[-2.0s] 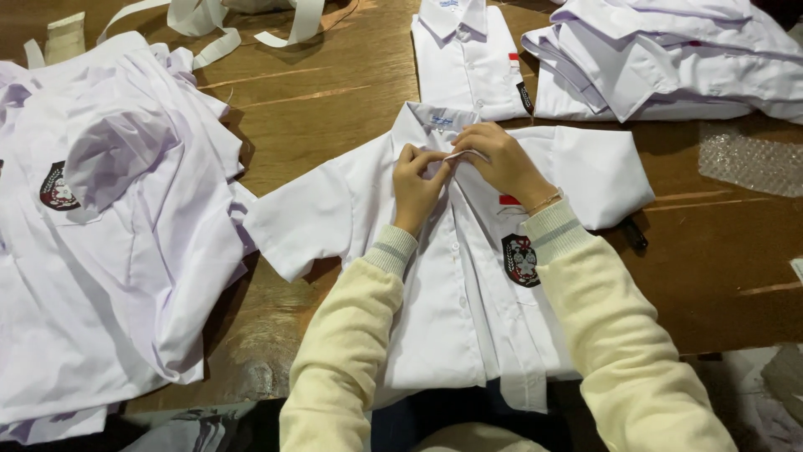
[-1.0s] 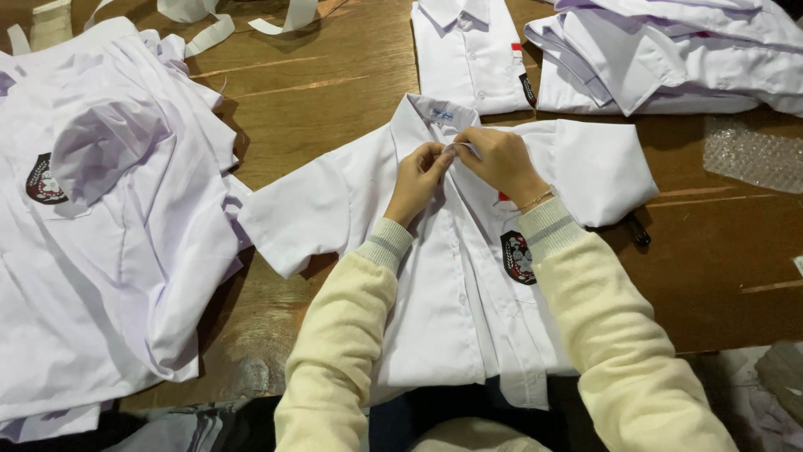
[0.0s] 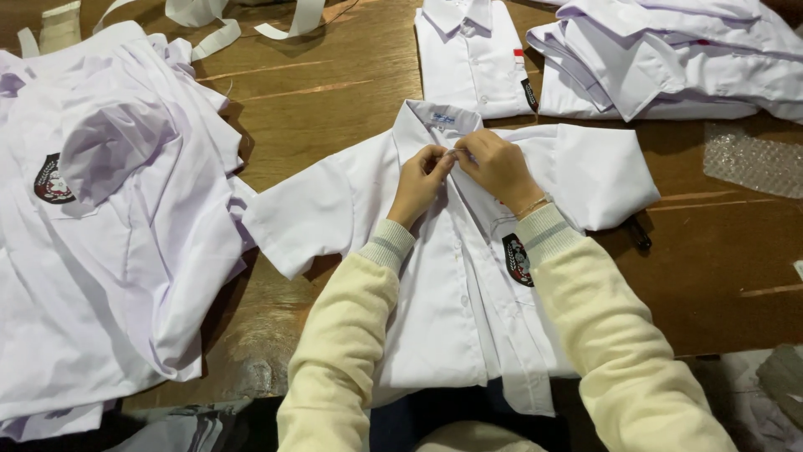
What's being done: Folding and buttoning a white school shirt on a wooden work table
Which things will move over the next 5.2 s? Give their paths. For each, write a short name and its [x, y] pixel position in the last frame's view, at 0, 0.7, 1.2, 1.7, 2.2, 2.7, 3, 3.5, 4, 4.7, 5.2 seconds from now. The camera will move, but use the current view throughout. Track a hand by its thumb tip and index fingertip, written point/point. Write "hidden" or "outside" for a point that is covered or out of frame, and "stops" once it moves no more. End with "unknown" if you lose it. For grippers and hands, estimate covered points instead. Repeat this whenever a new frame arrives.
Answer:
left hand: [451, 155]/[452, 155] [424, 153]/[428, 148] [440, 160]/[439, 143] [441, 170]/[441, 158] [443, 152]/[442, 133] [444, 151]/[444, 143] [444, 155]/[444, 148] [451, 170]/[450, 147] [448, 154]/[445, 149] [446, 154]/[437, 143] [442, 154]/[431, 143]
right hand: [460, 150]/[461, 148] [468, 153]/[465, 149] [450, 170]/[449, 165] [450, 164]/[452, 160] [449, 157]/[452, 157] [451, 151]/[452, 153] [450, 150]/[452, 153] [453, 151]/[452, 152] [448, 154]/[449, 151] stops

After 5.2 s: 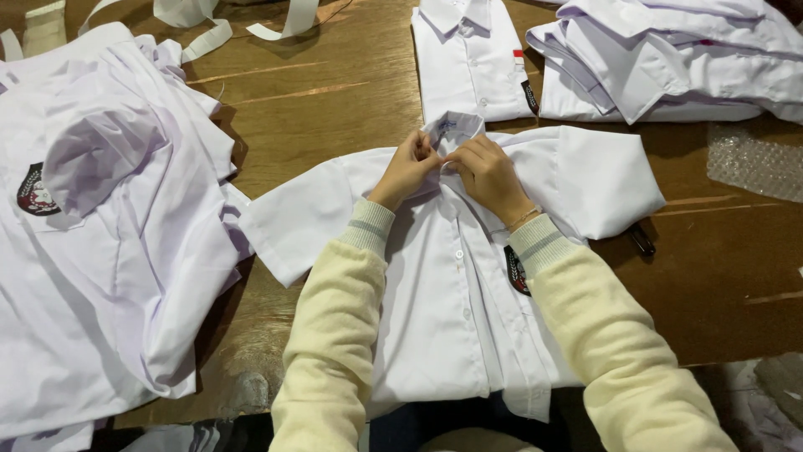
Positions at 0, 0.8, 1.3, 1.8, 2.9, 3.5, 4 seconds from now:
left hand: [441, 158]/[429, 148] [443, 156]/[431, 146] [448, 158]/[447, 153] [444, 151]/[444, 158] [443, 155]/[445, 163] [448, 171]/[448, 164] [453, 166]/[445, 155]

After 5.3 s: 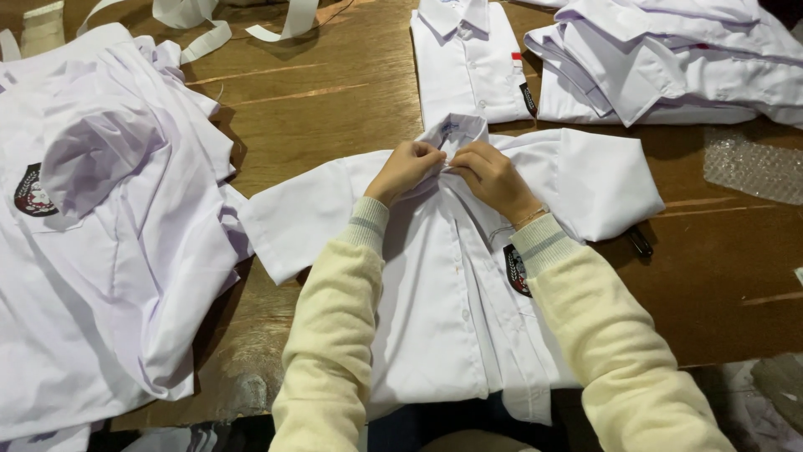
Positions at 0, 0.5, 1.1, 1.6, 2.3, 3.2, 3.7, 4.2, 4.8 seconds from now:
left hand: [444, 159]/[444, 165] [448, 161]/[445, 170] [442, 160]/[441, 170] [443, 161]/[442, 170] [449, 160]/[447, 154] [451, 162]/[451, 155] [458, 165]/[452, 157] [451, 170]/[429, 156] [455, 166]/[423, 155]

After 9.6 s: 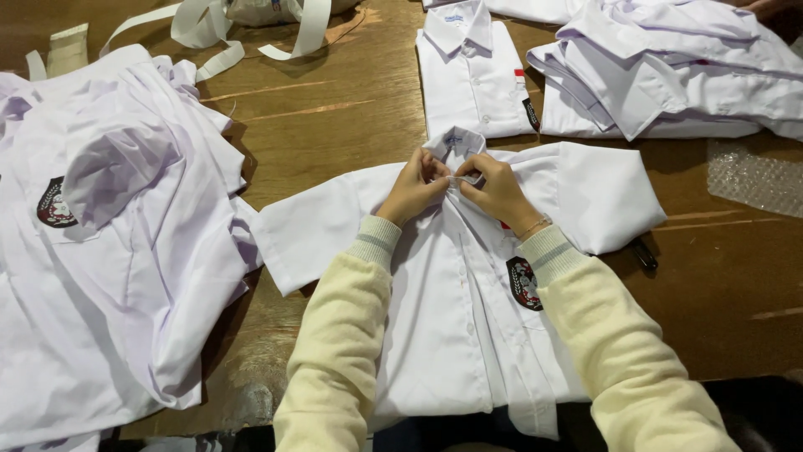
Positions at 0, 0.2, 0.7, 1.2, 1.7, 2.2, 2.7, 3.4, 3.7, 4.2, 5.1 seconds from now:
left hand: [450, 180]/[431, 164] [455, 183]/[431, 167] [458, 192]/[430, 165] [452, 194]/[431, 168] [455, 190]/[439, 168] [450, 184]/[449, 161] [440, 162]/[437, 167] [405, 162]/[396, 150] [391, 134]/[376, 141] [410, 148]/[401, 131] [440, 150]/[429, 154]
right hand: [459, 182]/[459, 174] [460, 181]/[460, 173] [456, 181]/[457, 174] [458, 182]/[457, 174] [457, 186]/[454, 176] [457, 169]/[464, 157] [460, 170]/[469, 178] [505, 166]/[513, 144] [557, 121]/[576, 96] [614, 260]/[646, 237] [625, 198]/[627, 203]

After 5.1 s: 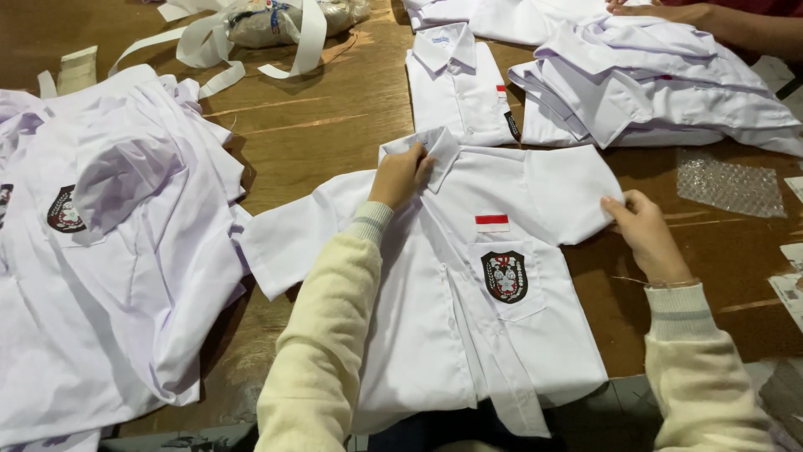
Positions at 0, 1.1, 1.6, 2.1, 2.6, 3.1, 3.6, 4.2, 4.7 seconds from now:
left hand: [431, 157]/[421, 161] [417, 184]/[419, 169] [421, 174]/[421, 172] [435, 164]/[427, 174] [432, 165]/[423, 156] [392, 176]/[384, 156] [389, 139]/[376, 136] [411, 140]/[402, 121] [415, 146]/[413, 130]
right hand: [604, 199]/[607, 204] [453, 188]/[442, 172] [426, 178]/[433, 159] [454, 262]/[456, 261] [442, 307]/[448, 262] [447, 160]/[464, 137] [463, 133]/[482, 131] [448, 136]/[459, 100] [424, 171]/[430, 170]

